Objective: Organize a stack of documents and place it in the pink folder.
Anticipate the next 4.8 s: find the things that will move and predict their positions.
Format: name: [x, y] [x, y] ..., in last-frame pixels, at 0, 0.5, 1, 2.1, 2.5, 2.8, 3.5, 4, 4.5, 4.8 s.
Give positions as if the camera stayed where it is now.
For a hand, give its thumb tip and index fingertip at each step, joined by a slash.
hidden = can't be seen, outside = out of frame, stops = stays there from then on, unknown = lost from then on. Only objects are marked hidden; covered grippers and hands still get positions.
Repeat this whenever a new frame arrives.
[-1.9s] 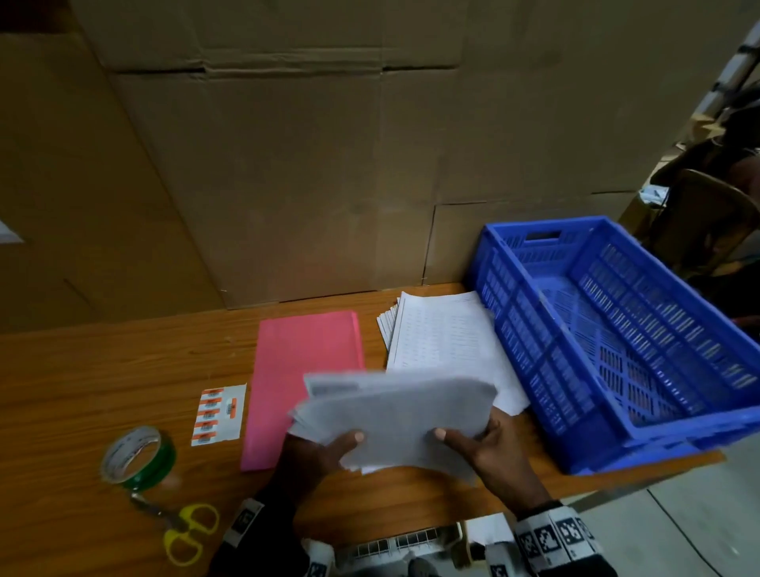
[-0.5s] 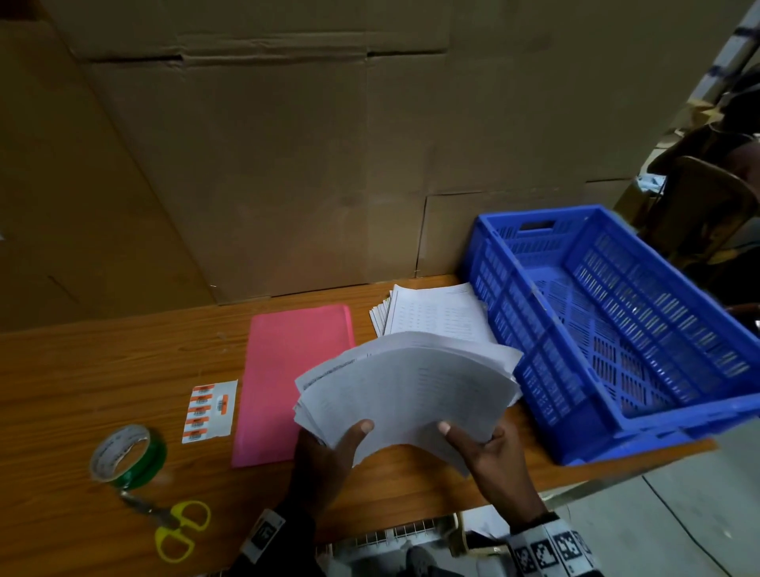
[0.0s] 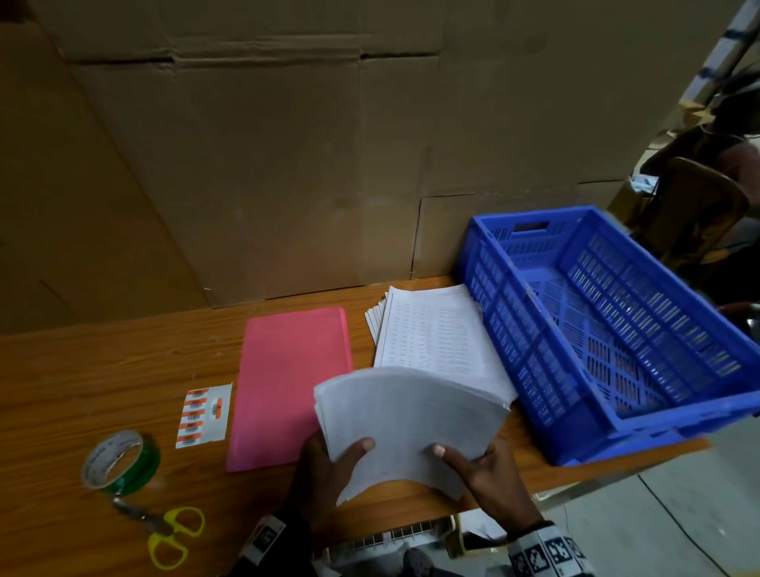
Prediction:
stack of printed documents: [407, 428] [413, 417] [422, 410] [429, 428] [429, 413] [428, 413] [426, 430] [407, 419] [466, 378] [485, 373]
left hand: [375, 444]/[358, 426] [375, 423]/[363, 404] [378, 422]/[370, 402] [392, 432]/[372, 399] [384, 423]/[375, 408] [388, 433]/[370, 405] [384, 440]/[372, 415] [360, 443]/[359, 422] [337, 416]/[332, 409] [369, 416]/[352, 401]
right hand: [437, 448]/[443, 432] [445, 434]/[459, 416] [451, 428]/[465, 413] [462, 433]/[476, 403] [454, 431]/[470, 402] [459, 425]/[477, 395] [465, 434]/[471, 410] [443, 440]/[440, 426] [500, 399]/[498, 397] [514, 398]/[514, 393]

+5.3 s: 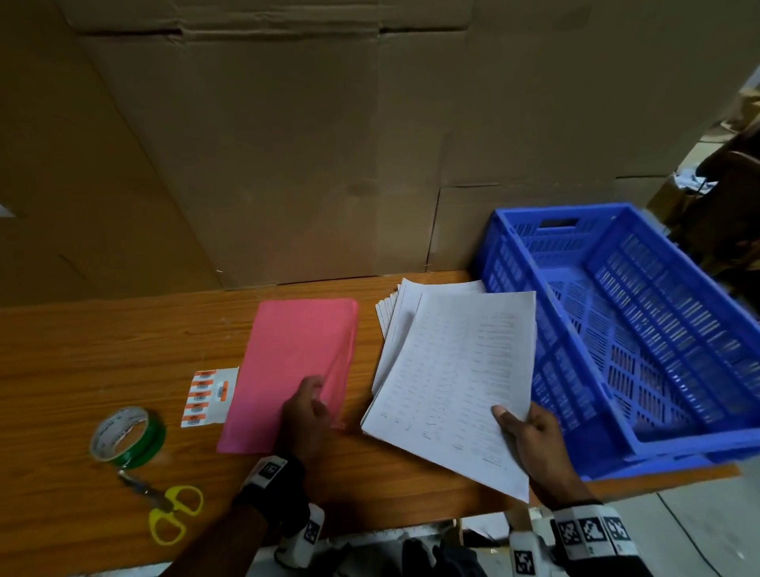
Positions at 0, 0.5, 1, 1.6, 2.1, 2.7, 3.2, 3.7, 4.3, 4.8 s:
stack of printed documents: [463, 383] [390, 395] [379, 367] [390, 369] [393, 373] [387, 384] [386, 383] [392, 395] [384, 383] [336, 384]
pink folder: [294, 372] [281, 359] [282, 361] [295, 361] [306, 363] [306, 376] [327, 368] [345, 375] [327, 377] [282, 381]
left hand: [314, 402]/[324, 379] [300, 403]/[303, 377] [302, 418]/[314, 376] [311, 404]/[323, 380] [316, 422]/[336, 402] [328, 428]/[348, 390] [326, 436]/[347, 390] [333, 453]/[369, 406] [321, 451]/[359, 398] [293, 443]/[316, 393]
right hand: [497, 409]/[494, 399] [423, 392]/[418, 381] [419, 369]/[415, 362] [427, 372]/[424, 373] [422, 375]/[420, 367] [398, 400]/[396, 385] [398, 394]/[398, 381] [381, 397]/[375, 387] [371, 406]/[363, 396] [328, 395]/[333, 398]

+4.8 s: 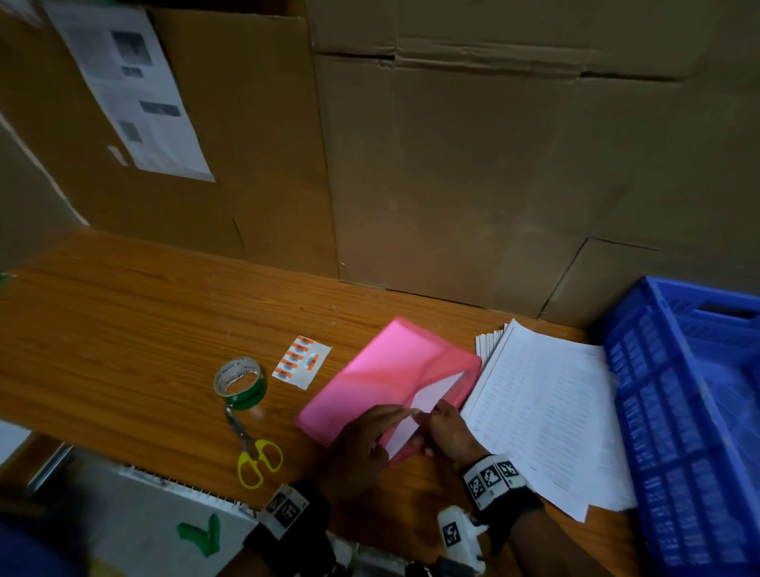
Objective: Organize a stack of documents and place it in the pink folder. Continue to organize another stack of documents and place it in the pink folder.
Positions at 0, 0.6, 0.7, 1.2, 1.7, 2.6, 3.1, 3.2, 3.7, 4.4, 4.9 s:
stack of printed documents: [425, 402] [395, 431] [391, 434] hidden hidden hidden hidden hidden hidden hidden hidden
pink folder: [387, 383] [364, 385] [361, 386] [366, 387] [350, 363] stops
sheet with printed list columns: [534, 410] [534, 410] [534, 410] [534, 410] [544, 411] [552, 414] [479, 399] [475, 393] [436, 378] [431, 380] [438, 370]
text sheet with torn corner: hidden hidden hidden hidden hidden hidden [594, 406] [594, 406] [548, 414] [559, 413] [606, 357]
left hand: [377, 444]/[411, 405] [370, 445]/[403, 410] [368, 445]/[400, 413] [390, 439]/[401, 443] [463, 432]/[477, 429] [442, 412]/[452, 400] [455, 401]/[447, 344] [443, 396]/[450, 358] [408, 379]/[407, 349] [406, 381]/[407, 353] [416, 364]/[420, 334]
right hand: [415, 410]/[419, 415] [411, 411]/[402, 411] [409, 411]/[401, 410] [458, 421]/[452, 418] [564, 477]/[602, 481] [599, 483]/[606, 488] [544, 449]/[534, 444] [549, 441]/[546, 456] [564, 459]/[589, 470] [594, 465]/[608, 472] [632, 423]/[631, 408]

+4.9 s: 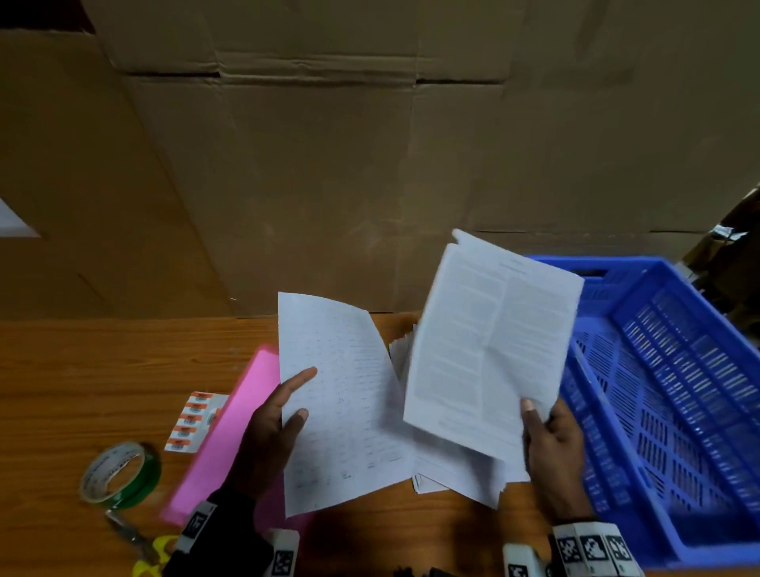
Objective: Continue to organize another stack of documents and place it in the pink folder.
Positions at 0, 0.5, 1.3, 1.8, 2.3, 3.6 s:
text sheet with torn corner: [492, 347] [368, 408] [343, 408] [338, 404] [316, 413] hidden
two-column text sheet: [457, 466] [457, 466] [459, 411] [487, 359] [412, 379] [345, 402]
two-column text sheet: hidden hidden hidden [452, 457] hidden [458, 407]
left hand: [311, 406]/[314, 369] [328, 413]/[316, 361] [299, 411]/[303, 371] [292, 402]/[304, 369] [307, 393]/[326, 369] [299, 404]/[315, 378]
right hand: [525, 403]/[522, 389] [431, 413]/[426, 424] [495, 450]/[498, 452] [540, 395]/[536, 397] [484, 389]/[477, 392] [491, 448]/[496, 448]

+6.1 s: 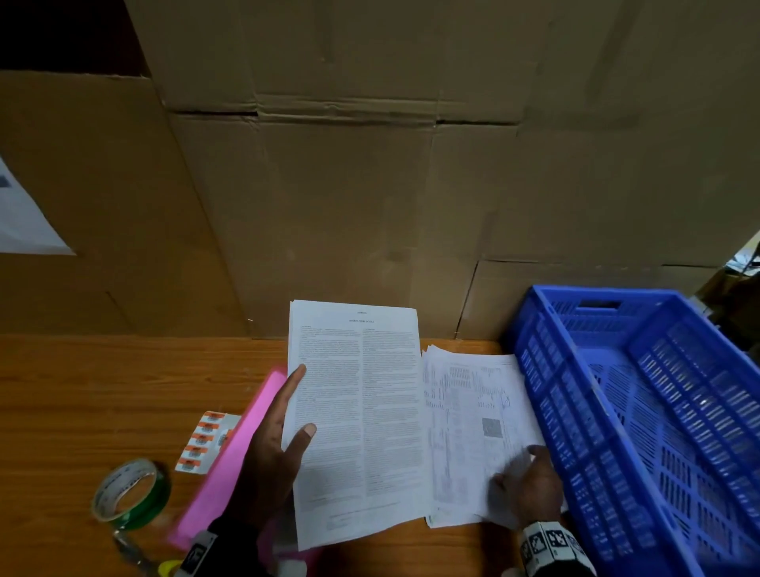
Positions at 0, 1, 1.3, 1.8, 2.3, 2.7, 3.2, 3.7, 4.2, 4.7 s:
invoice sheet with QR code: [475, 431] [396, 401] [364, 412] [351, 414] [354, 413] [355, 414] hidden hidden hidden hidden
sheet with faint table grid: hidden [498, 414] [498, 414] [473, 430] [479, 430] [502, 393] [382, 422] [353, 409] [343, 418] [349, 410]
form sheet with logo: hidden hidden hidden hidden hidden [485, 421] [485, 421] [485, 421] [469, 431] [490, 390]
left hand: [318, 423]/[301, 369] [345, 407]/[346, 387] [327, 416]/[316, 373] [311, 419]/[272, 358] [308, 422]/[325, 386] [316, 414]/[325, 383] [326, 417]/[316, 384] [324, 414]/[285, 355] [320, 421]/[312, 378] [320, 415]/[327, 383]
right hand: [498, 478]/[527, 456] [454, 436]/[449, 418] [463, 441]/[466, 454] [497, 475]/[521, 466] [528, 459]/[529, 464] [557, 409]/[550, 408] [439, 443]/[434, 449] [469, 451]/[495, 444] [503, 475]/[523, 467] [526, 432]/[521, 426]

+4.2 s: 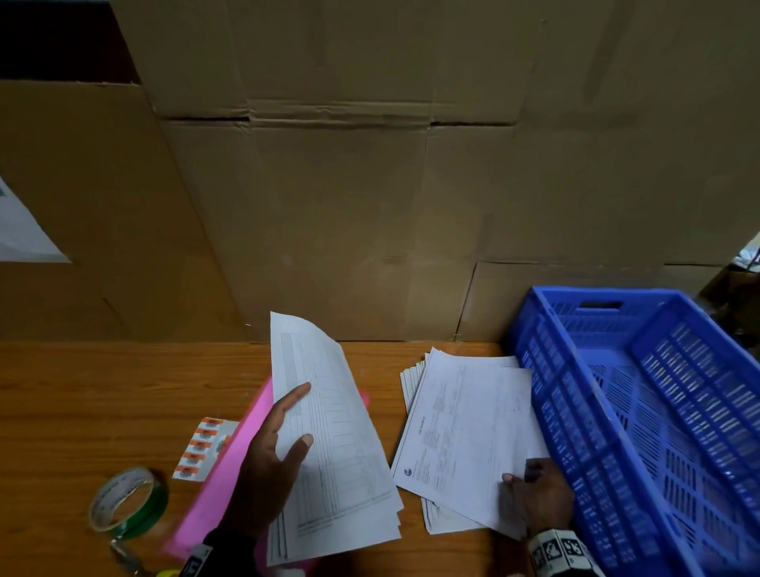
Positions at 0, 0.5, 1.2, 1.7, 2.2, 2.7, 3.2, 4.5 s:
form sheet with logo: [468, 438] [487, 398] [377, 433] [323, 442] [323, 450] [336, 445] [342, 443] hidden
sheet with shaded chart: hidden hidden [495, 420] [465, 432] [469, 446] [477, 443] [479, 433] [347, 437]
left hand: [315, 430]/[307, 386] [316, 423]/[322, 391] [326, 428]/[325, 417] [321, 434]/[275, 369] [319, 437]/[280, 375] [329, 432]/[301, 370] [319, 427]/[327, 390] [308, 437]/[304, 413]
right hand: [505, 481]/[525, 472] [526, 437]/[522, 431] [437, 438]/[424, 425] [472, 478]/[498, 453] [508, 485]/[524, 492] [530, 473]/[536, 481] [535, 453]/[543, 442] [481, 488]/[539, 473]

